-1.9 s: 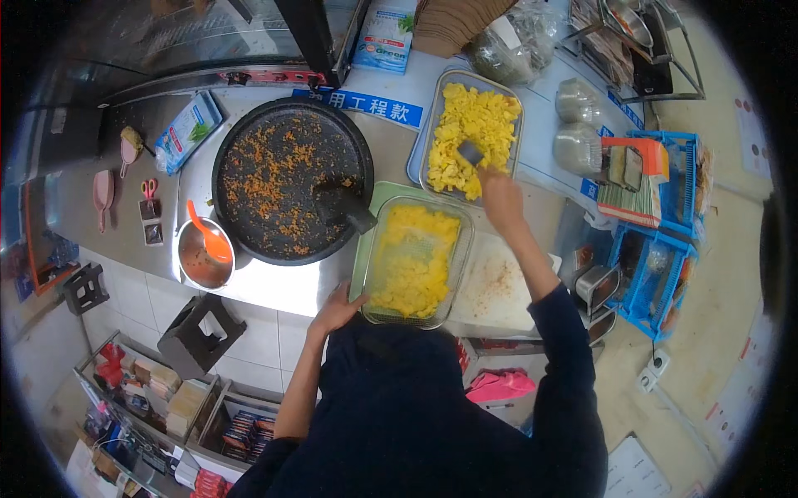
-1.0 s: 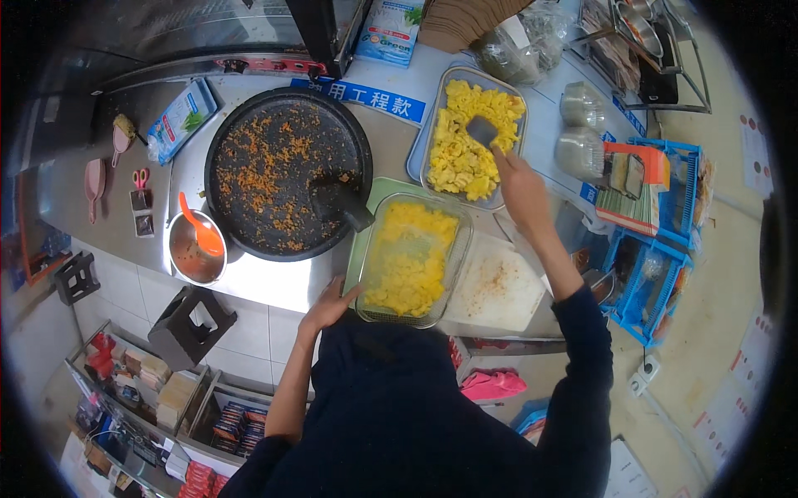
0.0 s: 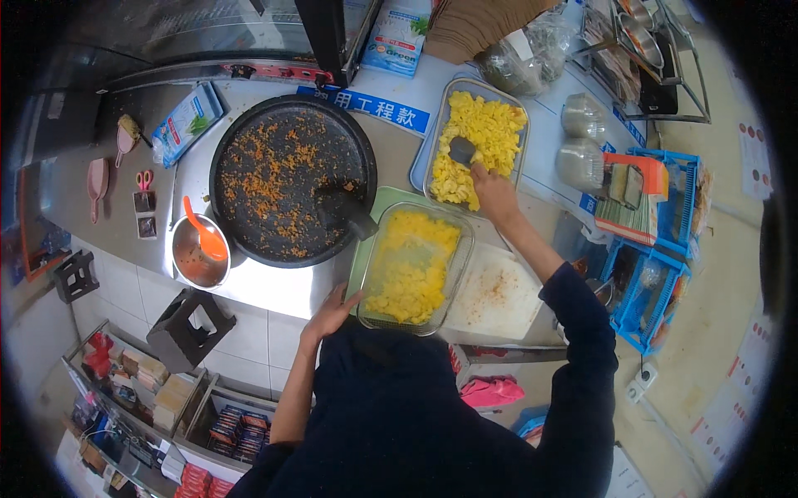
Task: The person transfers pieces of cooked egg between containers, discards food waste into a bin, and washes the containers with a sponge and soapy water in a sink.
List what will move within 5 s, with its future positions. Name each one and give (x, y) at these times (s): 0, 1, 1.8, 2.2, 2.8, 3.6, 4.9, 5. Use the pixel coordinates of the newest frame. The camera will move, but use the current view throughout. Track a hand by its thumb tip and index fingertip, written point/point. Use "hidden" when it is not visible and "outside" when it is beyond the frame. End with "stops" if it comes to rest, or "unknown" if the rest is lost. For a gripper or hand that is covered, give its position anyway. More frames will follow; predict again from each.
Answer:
small dark measuring scoop: (463, 152) (476, 109) (508, 153) (491, 158) (473, 186) (450, 199) stops
left hand: (361, 291)/(355, 286) (356, 291)/(350, 287) (356, 290)/(352, 286) (356, 290)/(349, 285) (356, 300)/(342, 288) (427, 220)/(425, 210) (429, 204)/(431, 199) (430, 202)/(432, 197)
right hand: (484, 181)/(479, 172) (495, 149)/(486, 127) (521, 197)/(513, 171) (505, 197)/(498, 172) (491, 209)/(486, 198) (467, 230)/(463, 215) (470, 214)/(463, 214) (471, 214)/(464, 214)

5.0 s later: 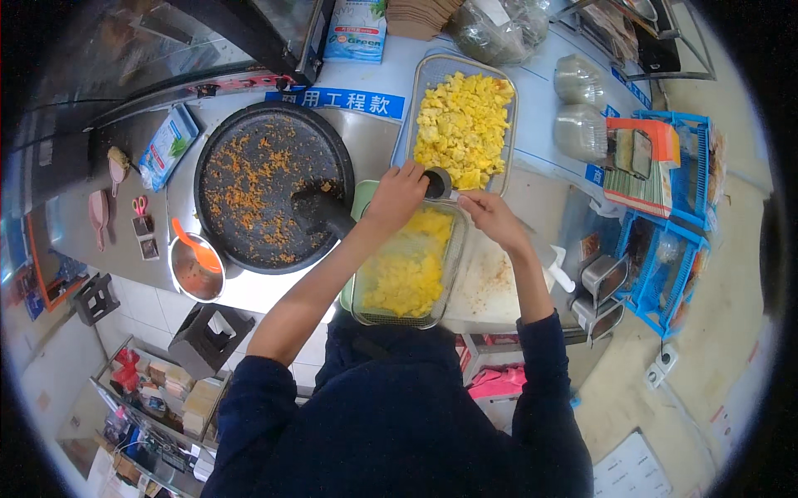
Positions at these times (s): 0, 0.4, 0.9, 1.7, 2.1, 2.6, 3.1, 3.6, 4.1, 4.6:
small dark measuring scoop: (438, 184) (451, 171) (423, 181) (436, 180) (448, 175) (463, 179) (477, 185) (496, 179) (490, 105) (487, 151)
small piece of cooked egg: hidden hidden hidden hidden (422, 179) (512, 459) outside hidden hidden hidden
left hand: (418, 192)/(419, 186) (418, 181)/(417, 173) (404, 195)/(404, 185) (427, 184)/(423, 181) (421, 178)/(416, 176) (475, 451)/(500, 423) outside outside (410, 312)/(413, 283) (337, 351)/(332, 348)
right hand: (462, 201)/(456, 200) (471, 193)/(465, 189) (446, 204)/(443, 195) (453, 205)/(451, 196) (467, 201)/(464, 192) (479, 207)/(477, 202) (490, 213)/(488, 207) (506, 204)/(505, 197) (502, 139)/(501, 126) (504, 194)/(498, 170)

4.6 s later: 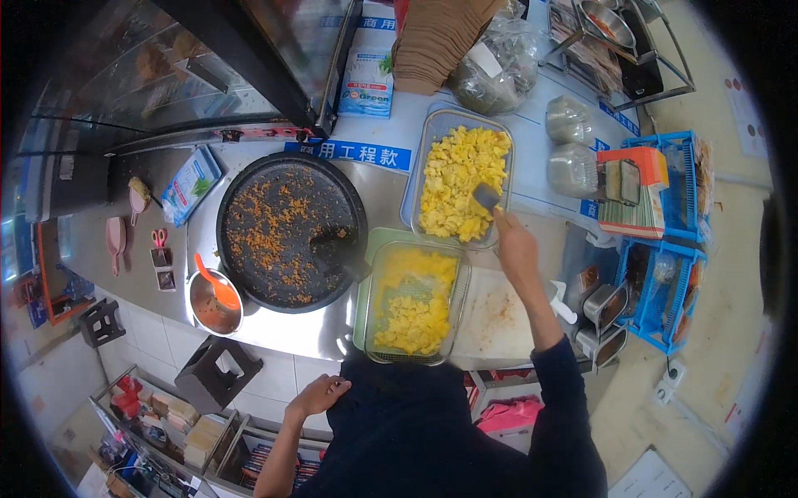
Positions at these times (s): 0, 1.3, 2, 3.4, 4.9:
small dark measuring scoop: (486, 197) (483, 233) (467, 210) (479, 150) (477, 164)
left hand: (348, 387)/(344, 384) (417, 236)/(407, 213) (423, 230)/(410, 210) (413, 229)/(403, 205) (411, 223)/(410, 187)
right hand: (503, 235)/(496, 214) (494, 266)/(491, 245) (477, 249)/(476, 229) (477, 186)/(480, 178) (493, 190)/(493, 188)

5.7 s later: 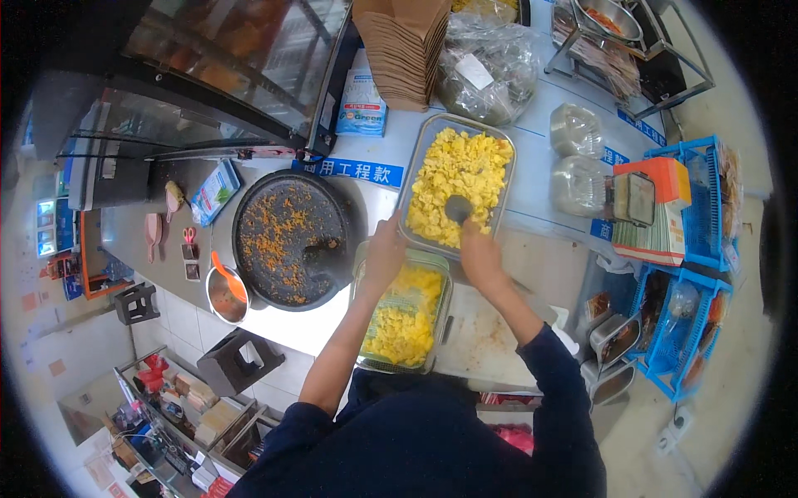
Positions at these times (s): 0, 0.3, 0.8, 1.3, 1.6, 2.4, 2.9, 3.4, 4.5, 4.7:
small dark measuring scoop: (458, 209) (444, 224) (476, 199) (480, 200) (489, 201) (478, 189) (488, 178) hidden (457, 190) (457, 190)
left hand: (402, 239)/(396, 211) (382, 267)/(377, 243) (344, 375)/(335, 362) (343, 360)/(331, 346) (340, 383)/(334, 372) (342, 386)/(344, 380) (339, 371)/(343, 366) (342, 367)/(345, 362) (362, 325)/(363, 313) (369, 339)/(373, 316)
right hand: (471, 237)/(471, 227) (464, 252)/(464, 240) (492, 233)/(490, 216) (479, 237)/(486, 230) (508, 227)/(510, 220) (495, 209)/(497, 201) (482, 211)/(481, 200) (505, 191)/(505, 182) (441, 351)/(440, 342) (447, 358)/(446, 352)

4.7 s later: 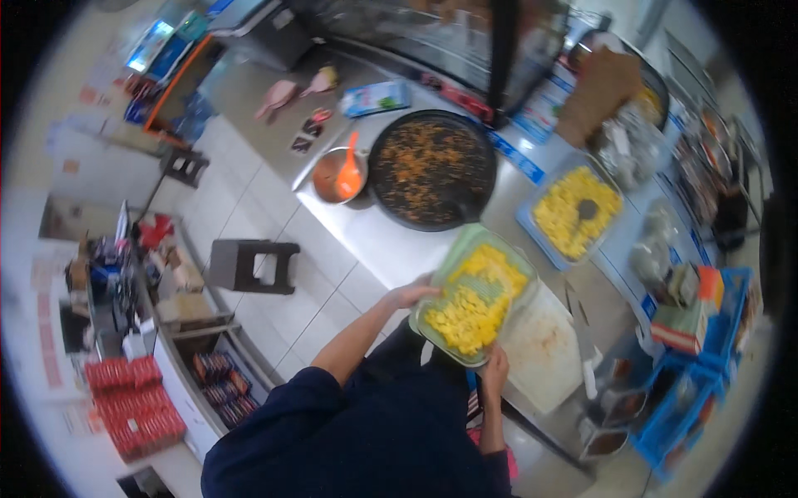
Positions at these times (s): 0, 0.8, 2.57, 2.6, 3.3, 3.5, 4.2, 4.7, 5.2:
wire mesh basket with egg scraps: (475, 298) (337, 281) (185, 179) (184, 179) (165, 170) (174, 147) (207, 127) (223, 70) (268, 27)
light green plastic tray: (470, 290) (327, 275) (184, 182) (184, 182) (163, 176) (170, 153) (202, 131) (220, 72) (265, 28)
clear plastic wrap: hidden (332, 249) (332, 249) (332, 249) (332, 249) (332, 249) hidden hidden outside
left hand: (439, 294)/(447, 279) (300, 316)/(315, 292) (189, 191)/(193, 193) (189, 188)/(192, 189) (173, 173)/(169, 180) (171, 163)/(168, 166) (186, 143)/(191, 137) (209, 82)/(216, 78) (248, 34)/(257, 34)
right hand: (495, 348)/(492, 345) (407, 332)/(408, 324) (230, 156)/(232, 157) (227, 154)/(229, 155) (178, 133)/(177, 135) (169, 125)/(166, 125) (179, 123)/(175, 121) (209, 53)/(207, 51) outside

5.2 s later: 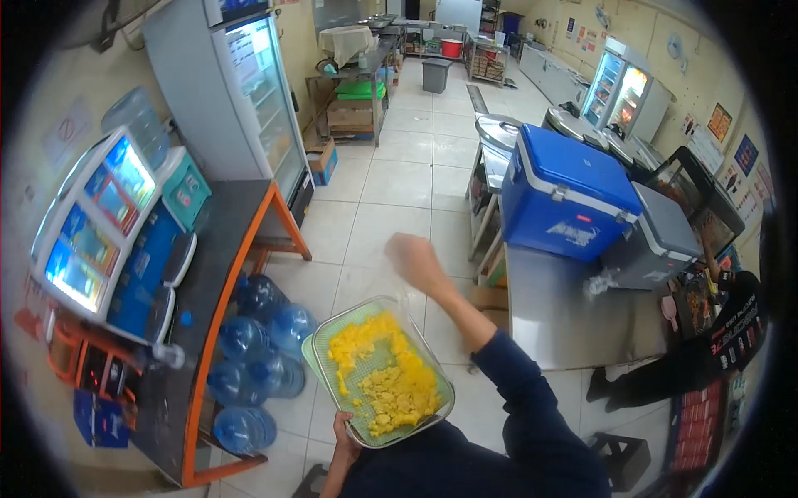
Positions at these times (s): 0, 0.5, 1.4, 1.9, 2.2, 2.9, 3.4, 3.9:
wire mesh basket with egg scraps: (383, 372) (375, 193) (391, 78) (397, 43) (405, 35) (412, 24) (421, 21) (433, 23)
light green plastic tray: (373, 375) (364, 190) (386, 82) (393, 46) (400, 36) (408, 23) (408, 23) (415, 23)
clear plastic wrap: (390, 289) (424, 156) hidden hidden hidden hidden hidden hidden
left hand: (349, 412)/(358, 396) (338, 210)/(349, 207) (375, 83)/(379, 87) (385, 46)/(389, 50) (394, 36)/(397, 40) (403, 23)/(404, 26) (403, 22)/(405, 25) (410, 21)/(410, 24)
right hand: (390, 251)/(391, 249) (440, 123)/(441, 128) (418, 75)/(419, 79) (413, 43)/(415, 44) (418, 35)/(419, 37) (422, 22)/(421, 26) (427, 19)/(426, 22) (433, 20)/(433, 23)

